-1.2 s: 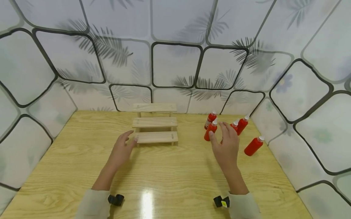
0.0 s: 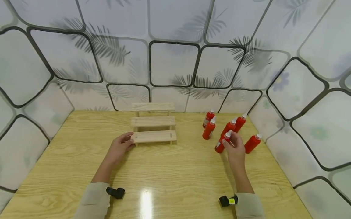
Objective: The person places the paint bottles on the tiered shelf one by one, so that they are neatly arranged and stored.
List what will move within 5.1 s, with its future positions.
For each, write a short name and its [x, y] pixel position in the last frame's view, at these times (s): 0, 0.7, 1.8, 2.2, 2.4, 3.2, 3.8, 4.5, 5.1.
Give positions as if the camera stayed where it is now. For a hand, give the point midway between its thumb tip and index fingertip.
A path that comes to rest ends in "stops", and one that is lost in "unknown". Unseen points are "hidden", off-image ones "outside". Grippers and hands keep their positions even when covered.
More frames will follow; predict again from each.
red paint bottle with white cap: [223, 142] [219, 138] [164, 104] [151, 99] [149, 96] stops
right hand: [226, 135] [223, 130] [165, 94] [151, 89] [148, 87] [149, 87] [177, 96] [214, 113] [213, 123]

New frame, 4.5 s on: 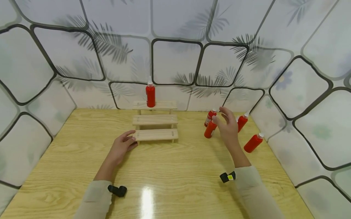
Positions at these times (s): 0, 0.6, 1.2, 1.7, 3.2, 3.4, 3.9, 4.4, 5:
red paint bottle with white cap: [210, 129] [211, 128] [211, 128] [201, 116] [171, 95] stops
right hand: [216, 112] [215, 122] [213, 122] [203, 110] [171, 88] [174, 90] [195, 101] [212, 108] [213, 110]

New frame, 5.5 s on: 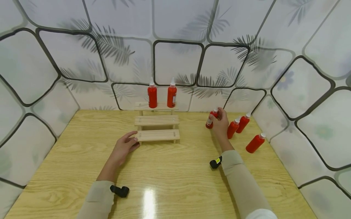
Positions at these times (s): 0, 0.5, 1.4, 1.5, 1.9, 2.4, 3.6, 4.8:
red paint bottle with white cap: [212, 119] [200, 114] [164, 111] [161, 111] [155, 110] stops
right hand: [214, 110] [202, 105] [163, 102] [161, 102] [154, 102] [158, 104] [228, 117] [235, 123]

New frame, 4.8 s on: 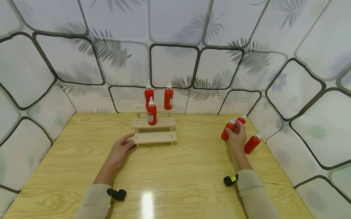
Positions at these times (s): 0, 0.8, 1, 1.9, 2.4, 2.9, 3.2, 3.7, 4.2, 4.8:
red paint bottle with white cap: [228, 130] [205, 121] [195, 118] [170, 112] stops
right hand: [231, 124] [208, 114] [198, 111] [170, 105] [169, 105] [183, 110] [204, 115] [235, 121] [258, 129] [259, 136]

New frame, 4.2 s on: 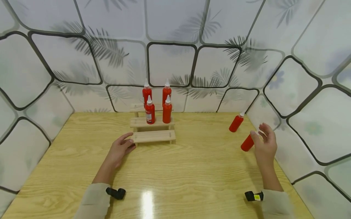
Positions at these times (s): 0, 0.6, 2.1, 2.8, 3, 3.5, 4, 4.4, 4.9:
red paint bottle with white cap: [248, 143] [249, 142] [203, 129] [168, 125] [160, 126] [152, 128] stops
right hand: [256, 127] [257, 134] [206, 123] [168, 119] [160, 120] [150, 122] [150, 122] [167, 122] [200, 118]

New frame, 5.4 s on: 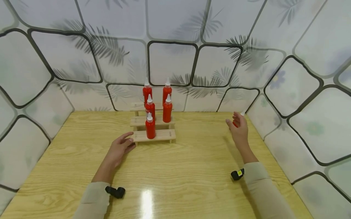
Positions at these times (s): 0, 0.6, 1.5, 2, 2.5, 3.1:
red paint bottle with white cap: [236, 122] [239, 123] [236, 124] [219, 121] [193, 123] [172, 126]
right hand: [230, 116] [243, 115] [239, 116] [222, 114] [195, 117] [174, 120]

